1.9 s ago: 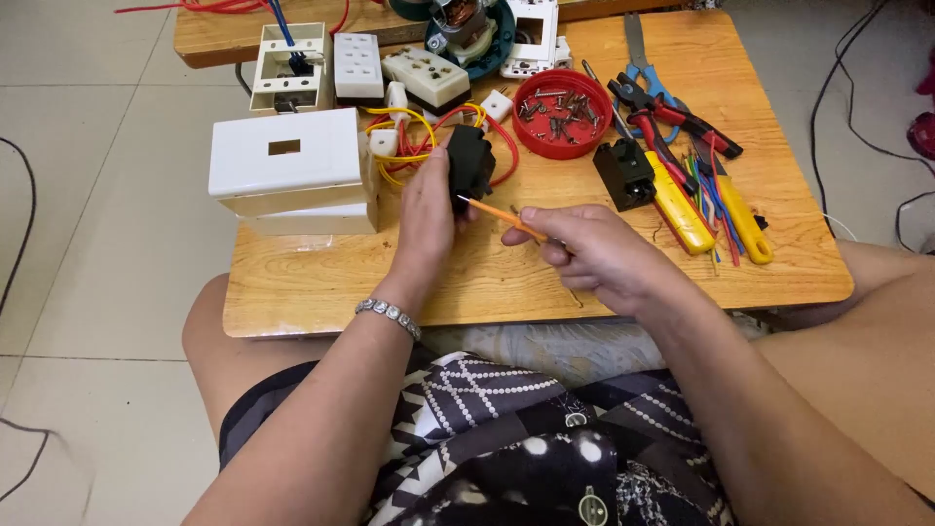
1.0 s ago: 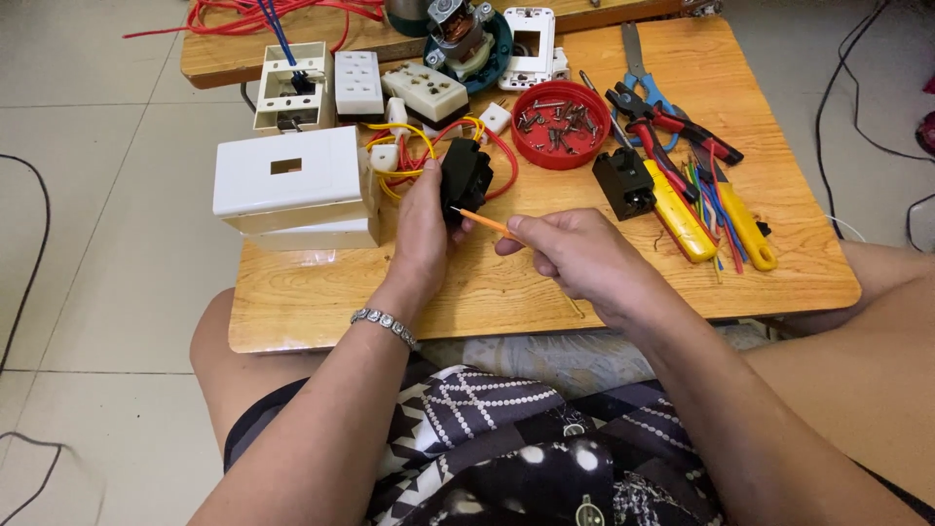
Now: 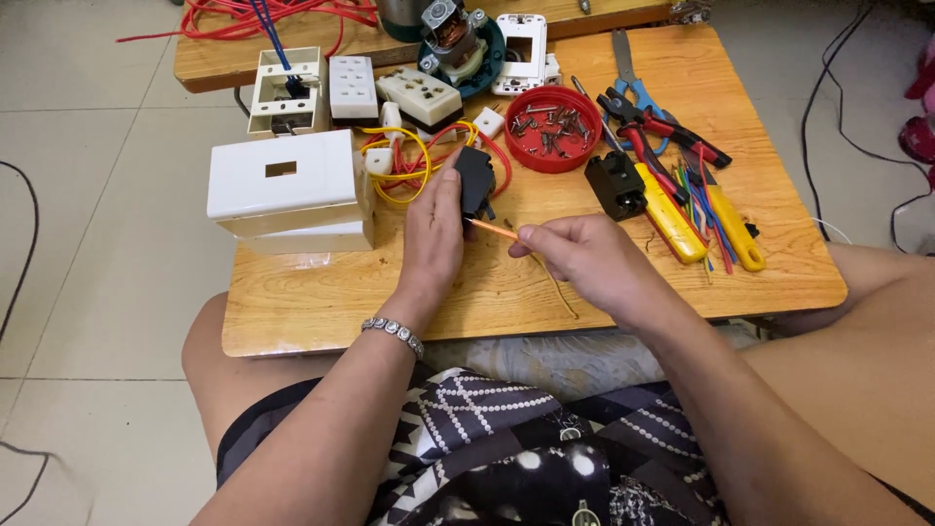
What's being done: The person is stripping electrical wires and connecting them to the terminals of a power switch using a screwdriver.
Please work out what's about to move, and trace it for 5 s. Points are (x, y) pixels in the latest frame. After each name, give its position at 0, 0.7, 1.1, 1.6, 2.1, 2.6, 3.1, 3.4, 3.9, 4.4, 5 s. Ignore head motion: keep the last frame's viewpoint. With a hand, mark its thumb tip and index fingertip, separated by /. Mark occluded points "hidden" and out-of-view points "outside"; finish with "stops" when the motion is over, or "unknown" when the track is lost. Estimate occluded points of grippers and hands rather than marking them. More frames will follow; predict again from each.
black power switch (circuit breaker): (475, 183) (475, 183) (478, 184) (454, 180) (454, 182) (478, 184) (480, 185) (481, 186) (481, 184) (479, 186) (473, 185)
left hand: (444, 173)/(459, 148) (447, 174)/(460, 150) (450, 171)/(464, 145) (424, 161)/(453, 177) (424, 156)/(448, 181) (449, 167)/(466, 149) (448, 173)/(465, 150) (450, 172)/(465, 151) (452, 171)/(466, 147) (448, 172)/(466, 150) (438, 166)/(458, 155)
right hand: (522, 231)/(515, 254) (531, 243)/(521, 239) (527, 245)/(517, 233) (526, 239)/(509, 216) (513, 231)/(498, 211) (532, 220)/(533, 267) (542, 224)/(529, 238) (540, 224)/(524, 232) (542, 231)/(528, 230) (533, 244)/(526, 222) (535, 234)/(522, 212)

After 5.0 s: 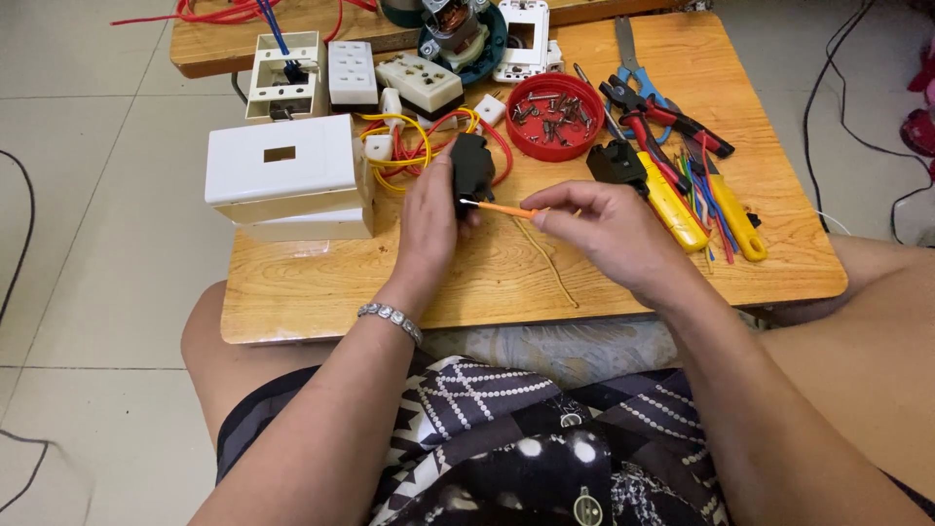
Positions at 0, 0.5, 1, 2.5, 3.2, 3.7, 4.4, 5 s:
black power switch (circuit breaker): (472, 171) (441, 166) (450, 170) (451, 169) (483, 166) stops
orange tester screwdriver: (526, 213) (502, 217) (497, 220) (492, 207) (532, 212) (537, 216) (529, 215) (537, 214)
left hand: (436, 151)/(457, 141) (408, 155)/(454, 161) (419, 154)/(449, 161) (425, 144)/(458, 158) (456, 143)/(489, 163) (450, 144)/(486, 163) stops
right hand: (535, 220)/(521, 197) (515, 222)/(506, 207) (510, 221)/(503, 218) (502, 226)/(489, 212) (536, 222)/(530, 245) (537, 239)/(526, 221) (536, 230)/(529, 218) (536, 230)/(528, 215)

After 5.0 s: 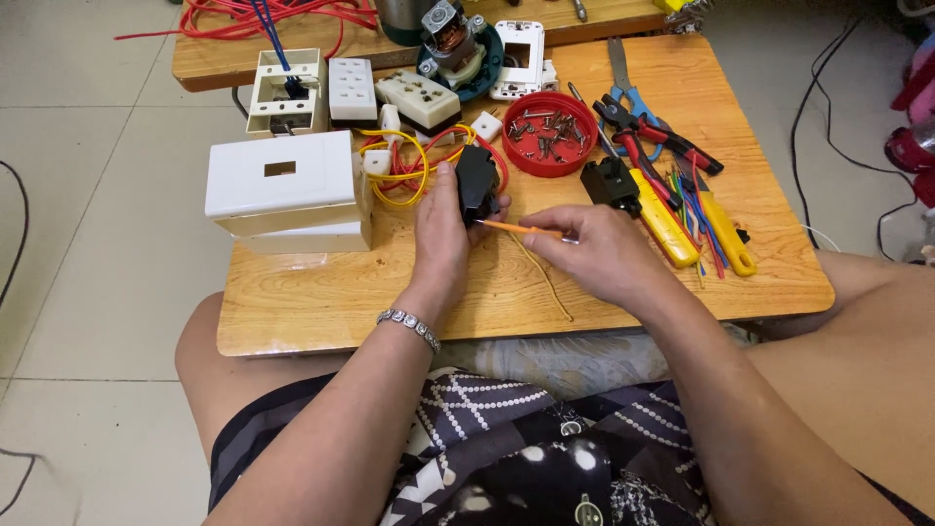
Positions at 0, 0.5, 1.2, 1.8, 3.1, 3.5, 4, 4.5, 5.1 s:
black power switch (circuit breaker): (476, 184) (459, 169) (482, 170) (489, 173) (501, 179) (508, 175) (513, 184) (499, 177) (507, 198)
orange tester screwdriver: (530, 231) (566, 216) stops
short yellow wire: (542, 270) (542, 270) (552, 253) (523, 261) (525, 265) (523, 261) (499, 269) hidden hidden
left hand: (443, 160)/(486, 175) (417, 148)/(456, 172) (455, 163)/(485, 162) (462, 165)/(490, 167) (481, 167)/(495, 165) (502, 170)/(479, 155) (518, 189)/(497, 168) (499, 212)/(495, 161) (488, 231)/(495, 166)
right hand: (530, 244)/(522, 230) (564, 228)/(566, 199) (540, 237)/(538, 224) (511, 245)/(509, 239) (515, 246)/(516, 244) (515, 246)/(513, 241) (496, 253)/(499, 254) (532, 228)/(537, 225) (535, 207)/(546, 168)

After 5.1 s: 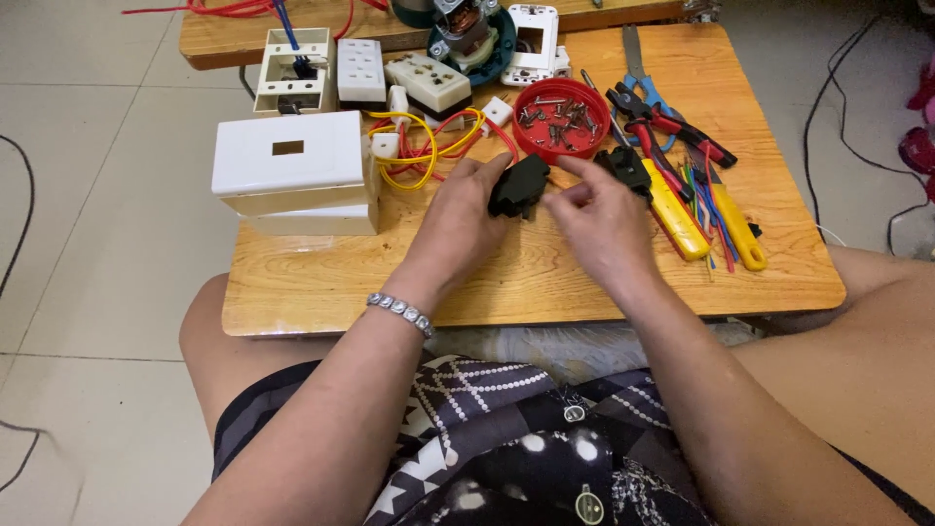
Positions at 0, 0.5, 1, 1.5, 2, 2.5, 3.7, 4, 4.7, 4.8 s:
orange tester screwdriver: (587, 197) (587, 201) (591, 206) (598, 235) (609, 224) (608, 205) (605, 219) (596, 217) (584, 213) (579, 213)
left hand: (499, 219)/(507, 153) (476, 216)/(475, 181) (488, 207)/(498, 177) (489, 204)/(504, 165) (494, 202)/(515, 168) (483, 193)/(500, 164) stops
right hand: (547, 196)/(560, 157) (586, 214)/(588, 179) (590, 222)/(589, 196) (588, 258)/(564, 240) (585, 242)/(563, 227) (574, 225)/(550, 201) (571, 237)/(556, 209) (574, 234)/(564, 209) (562, 229)/(555, 230) (563, 225)/(556, 236)

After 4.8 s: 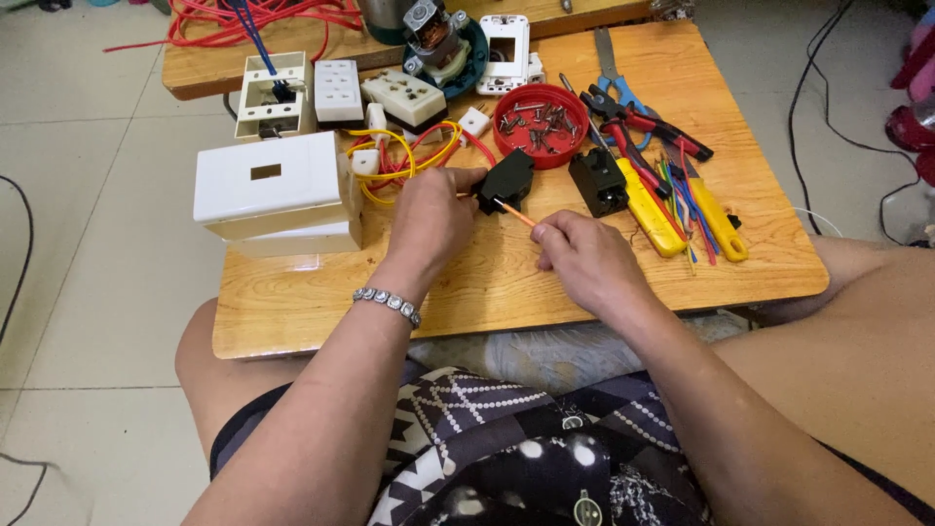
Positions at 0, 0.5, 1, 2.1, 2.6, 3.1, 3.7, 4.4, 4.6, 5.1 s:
orange tester screwdriver: (530, 224) (526, 219) (528, 223) (522, 219) (521, 219) (520, 218) (511, 215) (512, 219) (510, 215) (560, 207)
left hand: (468, 203)/(483, 175) (471, 204)/(483, 176) (470, 204)/(481, 174) (473, 206)/(483, 179) (474, 208)/(484, 181) (472, 205)/(483, 181) (471, 206)/(481, 182) (473, 208)/(479, 182) (473, 208)/(479, 181) (452, 208)/(461, 185)
right hand: (540, 230)/(536, 241) (539, 228)/(527, 230) (528, 235)/(522, 229) (533, 225)/(524, 234) (535, 227)/(529, 238) (526, 228)/(520, 238) (520, 219)/(515, 243) (510, 231)/(508, 244) (510, 226)/(508, 243) (557, 219)/(545, 193)

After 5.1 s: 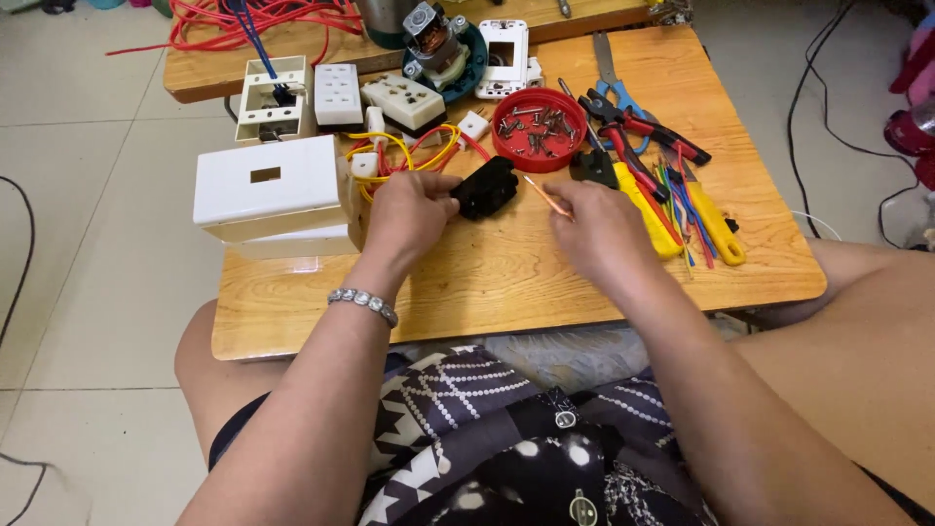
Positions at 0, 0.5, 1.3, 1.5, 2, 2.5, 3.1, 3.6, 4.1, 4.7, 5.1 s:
black power switch (circuit breaker): (485, 188) (485, 183) (497, 184) (496, 185) (498, 179) (498, 179) (490, 188) (488, 198) (501, 199) (519, 186) (523, 183)
orange tester screwdriver: (558, 209) (549, 211) (571, 229) stops
short yellow wire: hidden hidden hidden hidden hidden (409, 268) (462, 209) (453, 201) (447, 193) (440, 183) (435, 175)
short yellow wire: hidden hidden hidden hidden (668, 169) (505, 188) (480, 211) (463, 227) (456, 221) (471, 204) (474, 191)
left hand: (451, 209)/(460, 186) (453, 198)/(460, 175) (468, 205)/(472, 160) (470, 208)/(474, 161) (472, 200)/(468, 161) (511, 193)/(510, 183) (447, 229)/(456, 223) (441, 243)/(452, 236) (436, 231)/(446, 225) (461, 211)/(467, 206) (463, 198)/(469, 191)
right hand: (555, 221)/(543, 195) (548, 225)/(535, 198) (668, 202)/(677, 204) (662, 205)/(674, 208) (677, 185)/(674, 187) (499, 225)/(503, 215) (525, 216)/(510, 174) (513, 218)/(492, 168) (524, 205)/(509, 176) (549, 211)/(541, 162) (550, 208)/(545, 157)

